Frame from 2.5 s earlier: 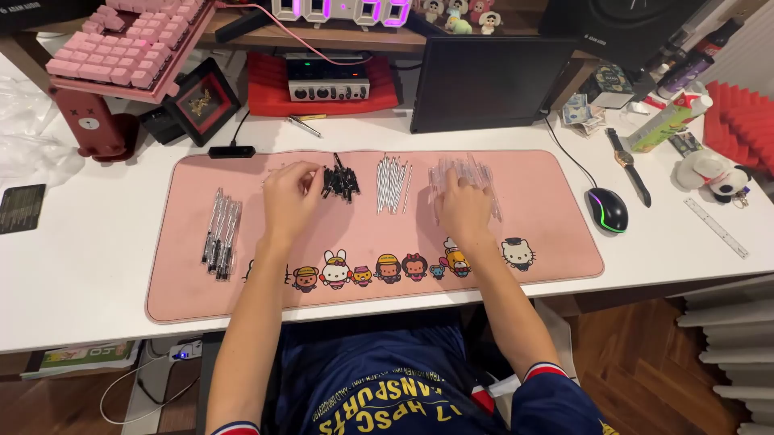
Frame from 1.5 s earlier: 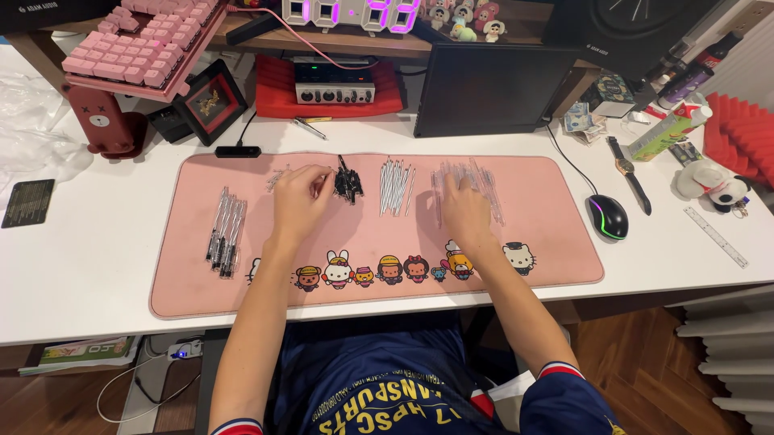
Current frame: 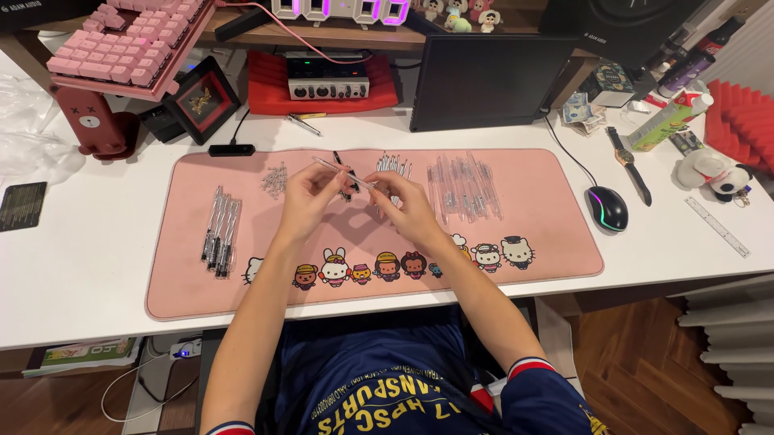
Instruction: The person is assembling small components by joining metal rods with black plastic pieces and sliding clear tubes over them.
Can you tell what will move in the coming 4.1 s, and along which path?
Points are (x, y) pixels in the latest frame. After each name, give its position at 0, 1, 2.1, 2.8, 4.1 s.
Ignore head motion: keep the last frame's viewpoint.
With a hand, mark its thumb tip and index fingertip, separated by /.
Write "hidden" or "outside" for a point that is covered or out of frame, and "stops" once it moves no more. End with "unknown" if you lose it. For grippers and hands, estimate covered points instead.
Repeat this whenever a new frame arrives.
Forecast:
clear pen barrel: (342, 173) (234, 140) (231, 140) (234, 141) (316, 164)
left hand: (346, 176)/(349, 170) (243, 142)/(253, 143) (239, 142)/(250, 139) (242, 143)/(251, 140) (331, 167)/(327, 159)
right hand: (373, 192)/(365, 180) (360, 200)/(353, 193) (282, 187)/(285, 183) (288, 186)/(292, 173) (376, 163)/(376, 158)

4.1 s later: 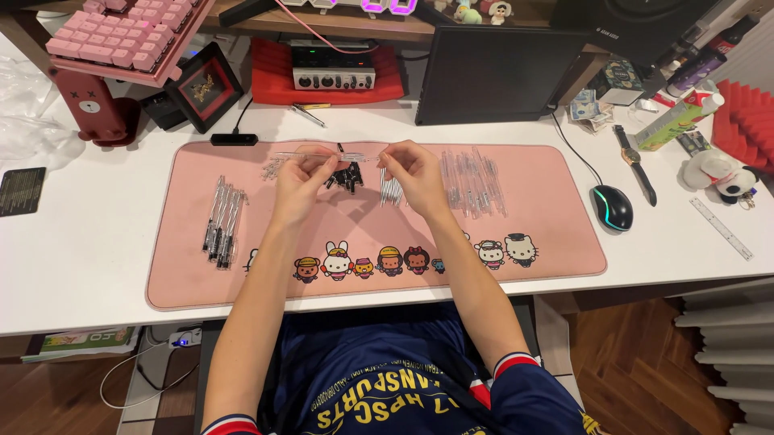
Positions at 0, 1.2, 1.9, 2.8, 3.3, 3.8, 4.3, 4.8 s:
clear pen barrel: (321, 156) (335, 168) (331, 168) (358, 147) (342, 133) stops
left hand: (336, 160)/(332, 152) (349, 168)/(345, 165) (346, 164)/(344, 163) (349, 172)/(348, 164) (337, 164)/(335, 153) stops
right hand: (382, 157)/(382, 152) (376, 158)/(373, 153) (369, 165)/(370, 147) (410, 147)/(413, 139) (415, 182)/(420, 182) (415, 177)/(423, 178) (419, 176)/(427, 174) (419, 150)/(415, 154)

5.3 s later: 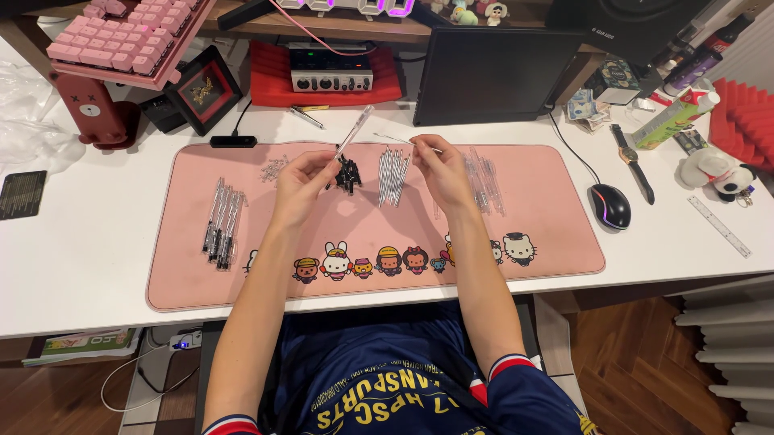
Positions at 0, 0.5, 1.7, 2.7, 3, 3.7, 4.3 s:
clear pen barrel: (348, 139) (338, 150) (336, 149) (349, 154) (350, 155) (355, 160) (358, 161)
thin white pen refill: (408, 141) (423, 135) (403, 144) (381, 151) (376, 155) (364, 161) (361, 161)
left hand: (337, 165)/(333, 154) (316, 153)/(317, 148) (309, 151)/(309, 150) (319, 154)/(324, 153) (321, 155)/(327, 154) (330, 159)/(334, 157) (340, 166)/(337, 160)
right hand: (419, 143)/(413, 138) (444, 132)/(431, 129) (429, 134)/(413, 138) (421, 140)/(395, 145) (416, 141)/(396, 148) (402, 147)/(387, 152) (412, 146)/(397, 151)

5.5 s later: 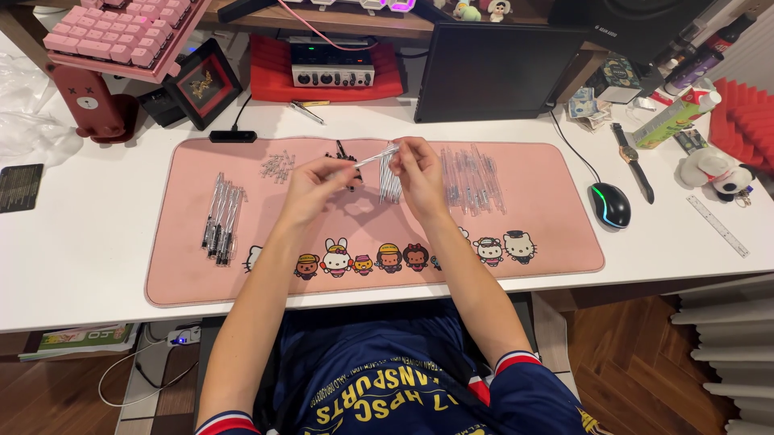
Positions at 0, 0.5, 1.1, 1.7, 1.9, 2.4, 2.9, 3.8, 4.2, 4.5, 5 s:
clear pen barrel: (363, 162) (371, 171) (325, 135) stops
thin white pen refill: (364, 162) (371, 171) (325, 135) stops
black pen cap: hidden hidden hidden hidden hidden hidden hidden hidden (368, 175) (376, 167) (388, 157)
left hand: (354, 172)/(353, 164) (366, 193)/(368, 178) (310, 146)/(311, 139) stops
right hand: (401, 143)/(395, 142) (403, 145)/(396, 138) (362, 179)/(365, 173) (363, 180)/(369, 179) (365, 181)/(371, 178) (371, 180)/(375, 178) (370, 182)/(376, 179) (366, 183)/(373, 181) (369, 184)/(368, 171) (366, 182)/(363, 179) (360, 183)/(362, 176)

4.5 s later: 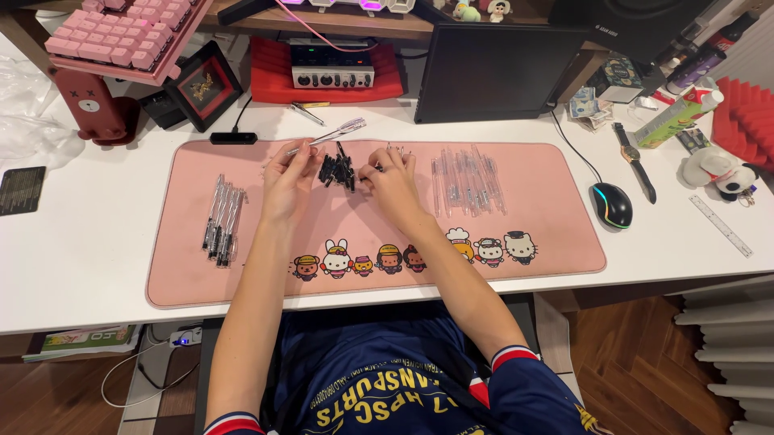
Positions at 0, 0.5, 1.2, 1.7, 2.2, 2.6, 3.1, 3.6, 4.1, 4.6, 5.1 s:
clear pen barrel: (325, 138) (325, 137) (335, 147) (336, 147) (337, 147) (339, 148) (342, 149) (344, 150) (346, 153) stops
thin white pen refill: (325, 138) (325, 137) (335, 147) (336, 147) (337, 147) (339, 148) (342, 149) (344, 150) (346, 153) stops
black pen cap: (376, 168) (388, 158) (407, 142) (412, 135) (405, 138) (398, 143) (398, 143) (396, 144) (383, 150) (379, 151) (377, 153)
left hand: (306, 146)/(309, 142) (305, 146)/(309, 141) (316, 150)/(319, 146) (316, 150)/(318, 146) (316, 150)/(318, 146) (319, 152)/(321, 146) (323, 152)/(322, 145) (325, 152)/(324, 143) (333, 157)/(332, 149) stops
right hand: (366, 183)/(363, 179) (360, 183)/(362, 177) (425, 135)/(426, 132) (427, 133)/(421, 126) (422, 137)/(421, 129) (415, 140)/(414, 133) (415, 140)/(416, 133) (411, 142)/(412, 135) (398, 150)/(400, 142) stops

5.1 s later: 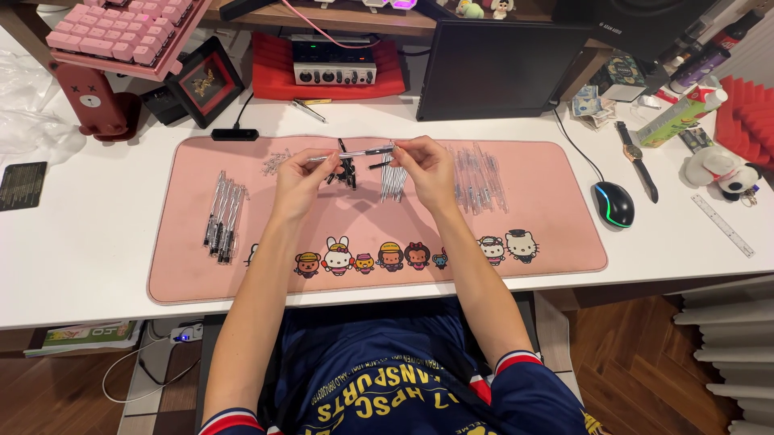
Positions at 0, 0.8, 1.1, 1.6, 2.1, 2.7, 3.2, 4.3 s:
clear pen barrel: (350, 155) (352, 156) (352, 157) (351, 159) (364, 166) (369, 171) (372, 172) (376, 184)
thin white pen refill: (350, 155) (352, 156) (352, 157) (351, 159) (364, 166) (369, 171) (372, 172) (376, 184)
black pen cap: (379, 151) (385, 153) (388, 153) (385, 156) (392, 146) (394, 144) (395, 143) (386, 151)
left hand: (337, 158)/(336, 151) (338, 159)/(338, 151) (338, 160)/(338, 152) (340, 161)/(340, 153) (361, 175)/(360, 167) (364, 182)/(366, 177) (369, 184)/(372, 182) (374, 198)/(382, 207)
right hand: (395, 152)/(397, 143) (406, 143)/(392, 144) (409, 145)/(377, 146) (405, 147)/(378, 147) (399, 148)/(386, 141) (385, 156)/(380, 152) (384, 157)/(381, 154) (393, 151)/(391, 131)

